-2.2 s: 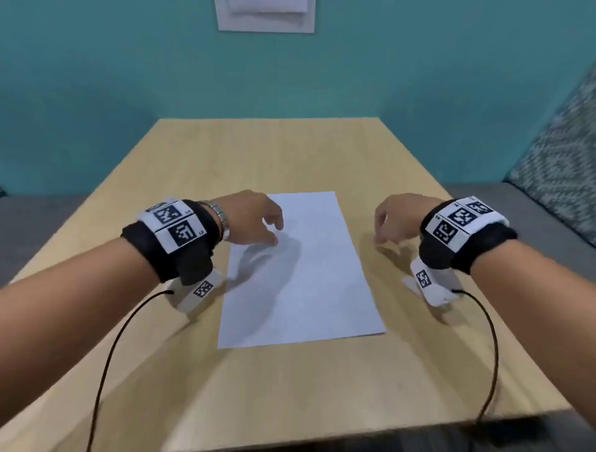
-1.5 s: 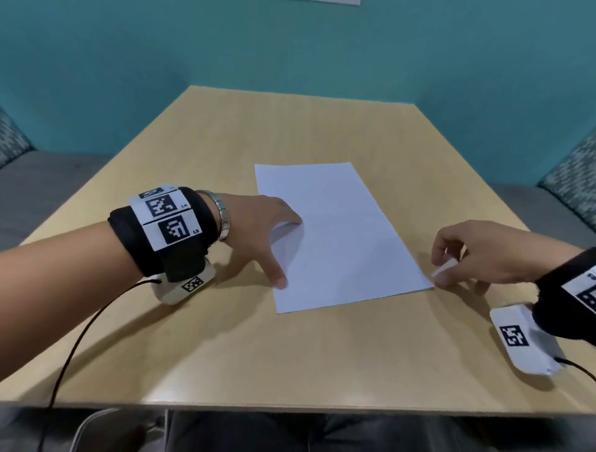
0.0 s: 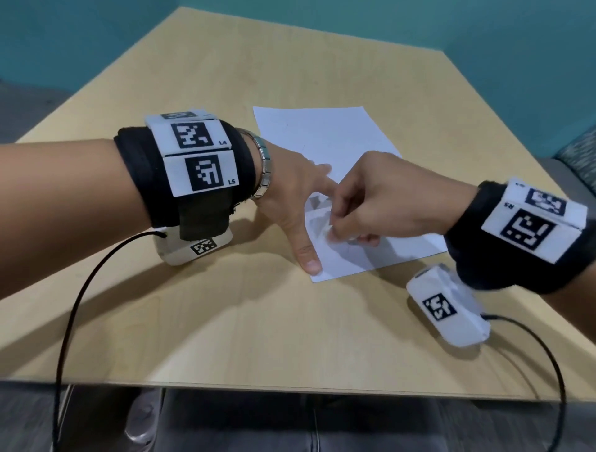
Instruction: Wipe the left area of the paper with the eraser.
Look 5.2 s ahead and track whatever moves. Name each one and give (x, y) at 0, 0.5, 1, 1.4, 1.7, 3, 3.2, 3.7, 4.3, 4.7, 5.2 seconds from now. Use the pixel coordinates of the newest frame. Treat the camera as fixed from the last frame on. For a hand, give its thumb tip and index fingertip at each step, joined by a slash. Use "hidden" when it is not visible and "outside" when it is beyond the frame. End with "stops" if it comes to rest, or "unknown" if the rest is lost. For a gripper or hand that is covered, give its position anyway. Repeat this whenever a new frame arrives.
white sheet of paper: (340, 179) (339, 181) (339, 181) (340, 181) (339, 182) (343, 182) (343, 182) (343, 183) (342, 184) (345, 190) (341, 187)
small white eraser: (328, 233) (319, 242) (320, 242) (335, 221) (326, 243) (341, 261) (345, 236) (336, 230) (391, 229) (394, 206) (376, 231)
left hand: (323, 277)/(354, 208) (325, 280)/(348, 222) (325, 284)/(349, 226) (321, 286)/(352, 222) (328, 288)/(358, 229) unknown
right hand: (339, 230)/(347, 232) (329, 239)/(337, 241) (330, 241)/(340, 244) (340, 227)/(347, 229) (336, 243)/(344, 244) (348, 255)/(357, 252) (348, 240)/(357, 240) (342, 231)/(350, 234) (393, 231)/(406, 233) (396, 206)/(406, 210) (385, 232)/(394, 235)

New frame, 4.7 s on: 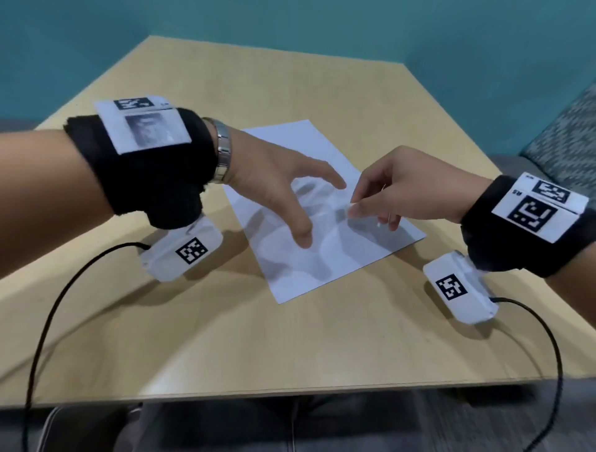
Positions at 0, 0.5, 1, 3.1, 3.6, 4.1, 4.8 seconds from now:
white sheet of paper: (298, 198) (300, 195) (301, 195) hidden hidden (303, 196) (292, 214)
small white eraser: (349, 210) (335, 234) (336, 236) (356, 249) (354, 248) (341, 242) (358, 208)
left hand: (311, 257)/(349, 189) (325, 277)/(360, 215) (327, 279)/(361, 213) unknown
right hand: (350, 210)/(360, 213) (342, 235)/(350, 237) (343, 234)/(353, 237) (359, 246)/(367, 244) (357, 244)/(364, 244) (348, 242)/(355, 242) (360, 210)/(367, 213)

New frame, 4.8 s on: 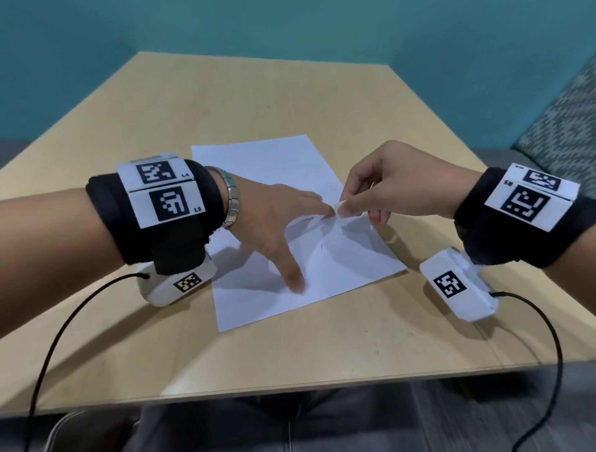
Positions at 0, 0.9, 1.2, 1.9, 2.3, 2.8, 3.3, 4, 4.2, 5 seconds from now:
small white eraser: (340, 208) (328, 227) (330, 219) (336, 225) (329, 247) (330, 249) (336, 252) (348, 233) (349, 236) (327, 233)
left hand: (305, 291)/(330, 215) (331, 282)/(345, 218) (330, 281)/(345, 215) (331, 282)/(348, 209) (330, 281)/(347, 209) (329, 282)/(347, 212) (330, 281)/(348, 206) (330, 281)/(346, 200) (332, 280)/(346, 201) (336, 285)/(333, 231)
right hand: (342, 209)/(349, 212) (329, 227)/(340, 230) (331, 220)/(342, 224) (338, 228)/(350, 230) (334, 244)/(346, 243) (334, 246)/(345, 246) (337, 248)/(350, 247) (346, 236)/(358, 234) (347, 239)/(360, 236) (328, 233)/(335, 234)

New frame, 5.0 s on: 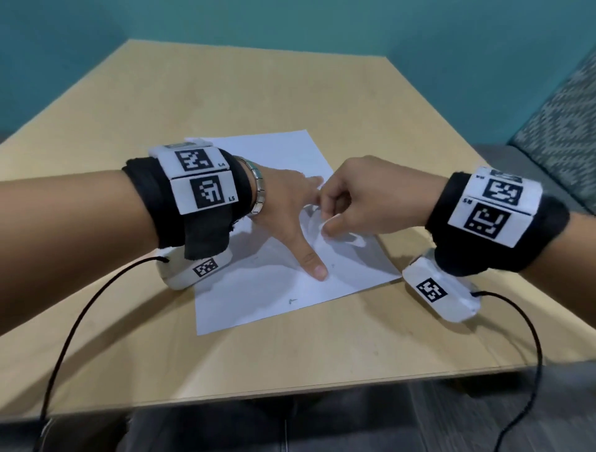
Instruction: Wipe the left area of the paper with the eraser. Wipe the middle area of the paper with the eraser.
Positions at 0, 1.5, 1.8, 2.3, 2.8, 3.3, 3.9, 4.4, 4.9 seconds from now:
white sheet of paper: (269, 217) (307, 214) (305, 214) (305, 214) (307, 214) (307, 215) (305, 216) hidden hidden
small white eraser: (325, 228) (268, 221) (256, 239) (267, 237) (268, 235) (275, 224) (259, 253) (272, 255) (269, 257)
left hand: (334, 282)/(330, 227) (267, 289)/(298, 218) (273, 288)/(303, 232) (272, 292)/(300, 224) (270, 297)/(303, 232) (266, 301)/(305, 230) (273, 295)/(298, 243) unknown
right hand: (326, 229)/(332, 230) (272, 223)/(282, 225) (266, 235)/(276, 235) (274, 233)/(284, 234) (271, 238)/(282, 238) (271, 230)/(281, 230) (263, 253)/(270, 250) (273, 252)/(282, 247) (271, 255)/(280, 251)

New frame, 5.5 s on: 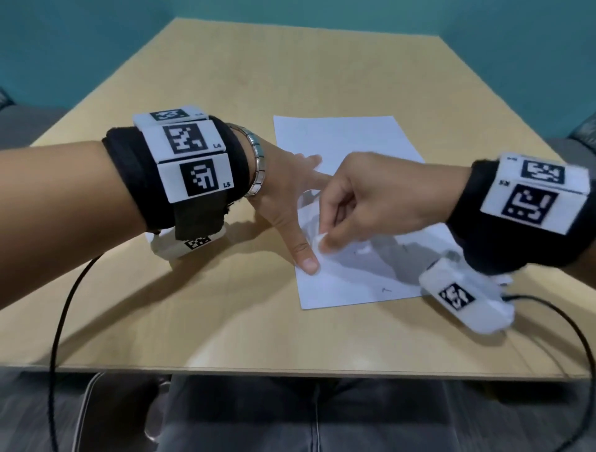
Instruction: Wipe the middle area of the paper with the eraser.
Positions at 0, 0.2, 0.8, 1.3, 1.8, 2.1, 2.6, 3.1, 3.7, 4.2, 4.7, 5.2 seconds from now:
small white eraser: (321, 241) (326, 237) (335, 245) (334, 243) (335, 236) (386, 186) (368, 221) (364, 223) (368, 231) (373, 238) (376, 243) (388, 242)
left hand: (325, 278)/(347, 217) (322, 277)/(350, 201) (318, 273)/(356, 192) (317, 271)/(358, 193) (320, 274)/(359, 195) (322, 274)/(358, 183) (359, 270)/(395, 195) (361, 273)/(382, 209) (362, 274)/(386, 200) (361, 272)/(390, 198) (361, 273)/(392, 199) (363, 272)/(399, 190)
right hand: (319, 244)/(328, 240) (323, 238)/(331, 233) (333, 244)/(342, 240) (332, 242)/(342, 237) (336, 235)/(347, 233) (390, 188)/(395, 190) (372, 221)/(385, 222) (371, 222)/(382, 222) (374, 230)/(385, 231) (377, 236)/(388, 237) (381, 242)/(387, 241) (389, 239)/(397, 236)

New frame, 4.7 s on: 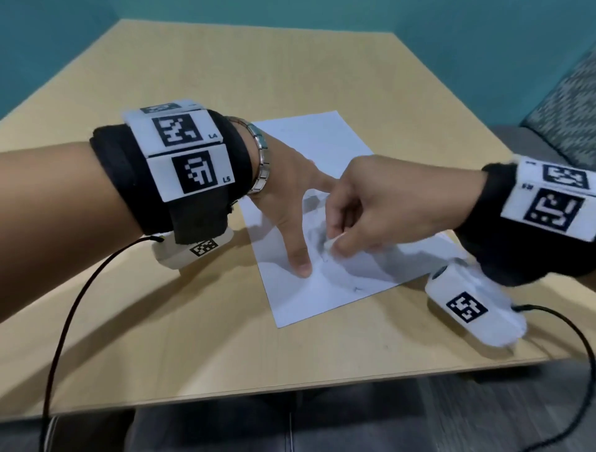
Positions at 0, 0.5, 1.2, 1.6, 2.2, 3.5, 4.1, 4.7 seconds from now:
white sheet of paper: (318, 200) (318, 201) (318, 200) (311, 212) (305, 224) stops
small white eraser: (331, 245) (343, 243) (350, 209) (364, 175) (346, 185) (328, 212) (341, 202) (354, 183)
left hand: (316, 278)/(347, 199) (317, 277)/(353, 190) (315, 277)/(353, 185) (288, 291)/(319, 184) (330, 246)/(344, 161) (332, 249)/(352, 184) (332, 251)/(360, 188) (333, 251)/(362, 174)
right hand: (336, 244)/(342, 243) (344, 241)/(352, 236) (351, 215)/(359, 215) (364, 174)/(375, 178) (347, 185)/(358, 187) (334, 211)/(345, 211) (345, 201)/(353, 202) (353, 188)/(362, 186)

